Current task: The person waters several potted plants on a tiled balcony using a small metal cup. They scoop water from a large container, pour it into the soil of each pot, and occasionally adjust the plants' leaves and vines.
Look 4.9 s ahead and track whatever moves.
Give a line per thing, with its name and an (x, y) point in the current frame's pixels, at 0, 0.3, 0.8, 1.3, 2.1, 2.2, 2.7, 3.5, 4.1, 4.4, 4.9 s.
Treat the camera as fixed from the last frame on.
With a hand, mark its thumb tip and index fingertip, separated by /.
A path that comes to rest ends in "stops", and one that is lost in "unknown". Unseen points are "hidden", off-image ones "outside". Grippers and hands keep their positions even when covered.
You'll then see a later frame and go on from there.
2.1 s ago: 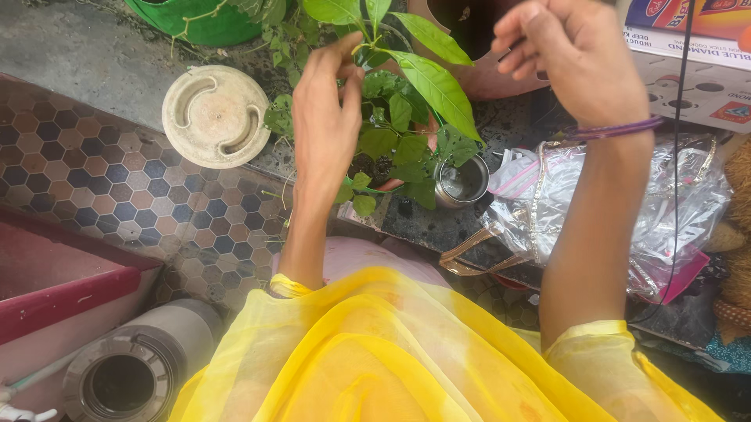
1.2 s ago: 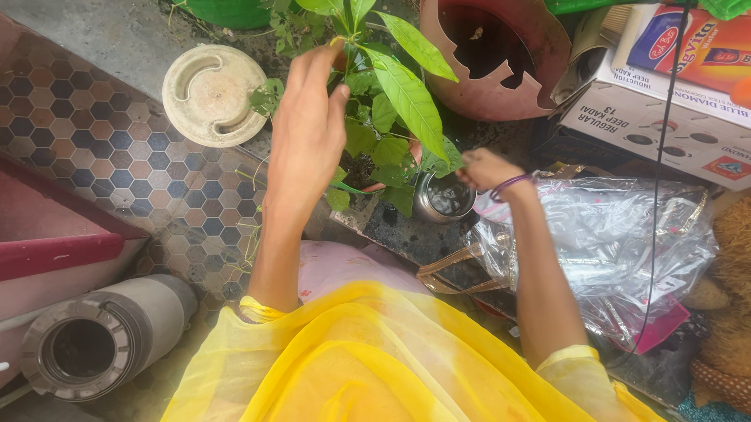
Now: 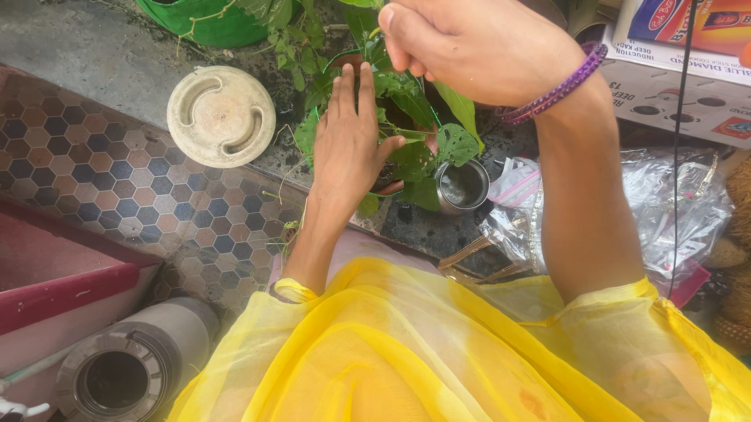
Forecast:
small steel cup: (461, 186) (461, 186) (461, 186) (461, 186) (461, 186) (461, 186) (461, 186) (461, 186) (461, 186) (469, 195) (336, 316)
left hand: (400, 143)/(360, 63) (398, 144)/(361, 64) (390, 145)/(358, 66) (390, 147)/(356, 70) (395, 144)/(360, 66) (396, 145)/(361, 67) (391, 142)/(352, 77) (394, 156)/(384, 116) (372, 230)/(369, 203) (385, 287)/(389, 265) (283, 322)/(273, 294)
right hand: (397, 18)/(405, 59) (407, 24)/(400, 56) (527, 77)/(505, 97) (437, 176)/(440, 171) (485, 6)/(507, 57) (441, 32)/(459, 34) (408, 44)/(400, 47) (524, 123)/(523, 118) (453, 155)/(462, 140) (462, 182)/(474, 169) (398, 275)/(399, 263)

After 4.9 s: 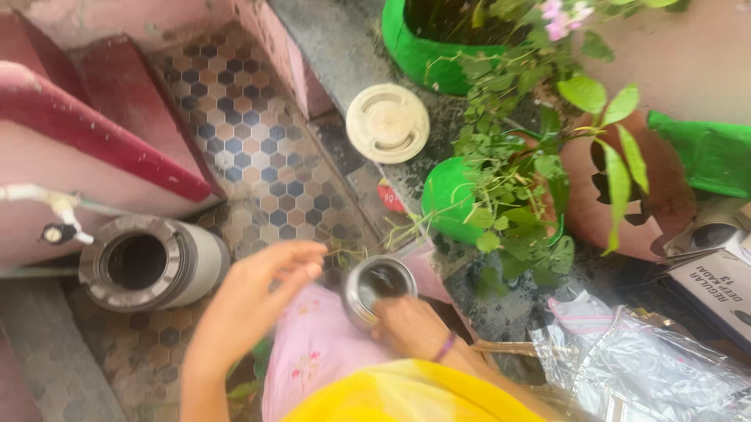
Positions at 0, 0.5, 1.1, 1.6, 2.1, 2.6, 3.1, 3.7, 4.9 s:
small steel cup: (379, 291) outside outside outside outside outside outside outside outside
left hand: (315, 273)/(319, 252) (268, 147)/(271, 80) (288, 27)/outside outside outside outside (346, 3)/outside outside outside
right hand: (379, 332)/(387, 324) (297, 145)/(300, 139) (298, 48)/(307, 42) (349, 31)/(351, 33) outside outside outside outside (365, 5)/(368, 2)

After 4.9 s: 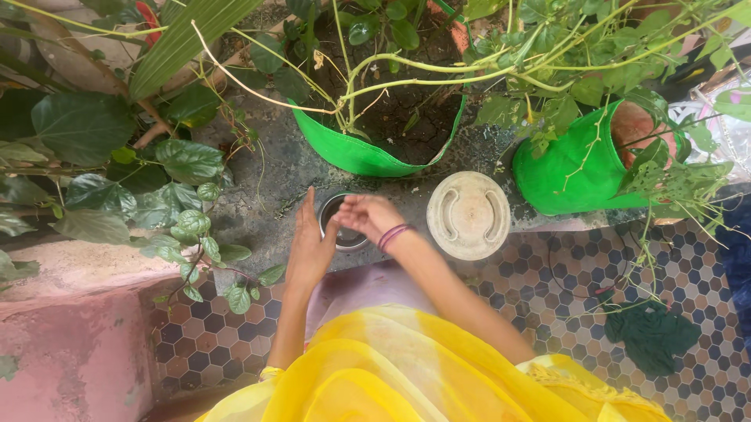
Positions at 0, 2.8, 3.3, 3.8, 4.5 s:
right hand: (356, 203)/(349, 198) (349, 218)/(336, 218) (347, 224)/(343, 222) (379, 170)/(383, 176) (409, 37)/(403, 54)

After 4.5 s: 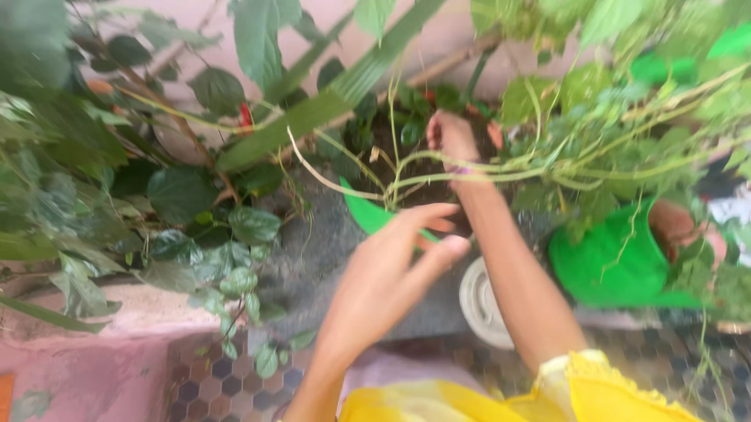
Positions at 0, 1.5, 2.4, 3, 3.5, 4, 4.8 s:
left hand: (459, 248)/(451, 210) (384, 111)/(396, 84) (386, 106)/(400, 74) (390, 112)/(404, 81) (399, 110)/(415, 79) (396, 116)/(411, 84) (398, 121)/(409, 92)
right hand: (440, 114)/(434, 127) (402, 258)/(402, 265) (418, 228)/(415, 225) (376, 296)/(381, 301) (433, 144)/(441, 152) (427, 147)/(435, 124) (371, 298)/(369, 301)

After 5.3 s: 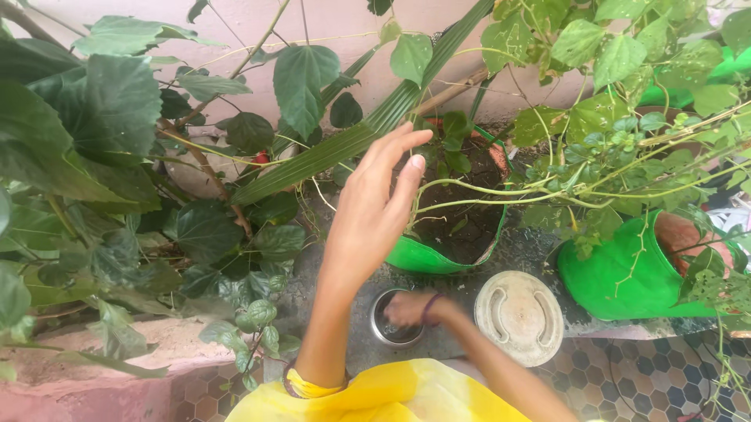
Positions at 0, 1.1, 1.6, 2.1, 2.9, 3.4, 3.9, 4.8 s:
left hand: (418, 162)/(423, 132) (425, 160)/(432, 131) (432, 167)/(436, 137) (421, 170)/(427, 139) (419, 168)/(423, 141) (416, 172)/(421, 144) (404, 181)/(407, 150) (409, 181)/(413, 150)
right hand: (392, 314)/(399, 320) (446, 217)/(441, 210) (392, 323)/(390, 323) (414, 266)/(419, 270) (443, 210)/(445, 201) (384, 311)/(388, 313) (389, 315)/(398, 321) (454, 201)/(458, 190)

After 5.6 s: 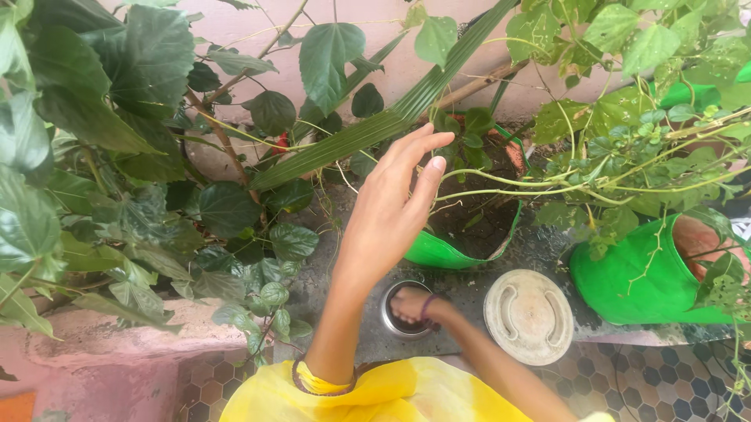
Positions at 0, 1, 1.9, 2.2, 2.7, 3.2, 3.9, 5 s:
right hand: (394, 302)/(401, 312) (455, 209)/(455, 207) (402, 292)/(410, 301) (468, 176)/(468, 184) (460, 203)/(461, 198) (397, 305)/(398, 306) (467, 176)/(470, 184) (399, 304)/(399, 306)

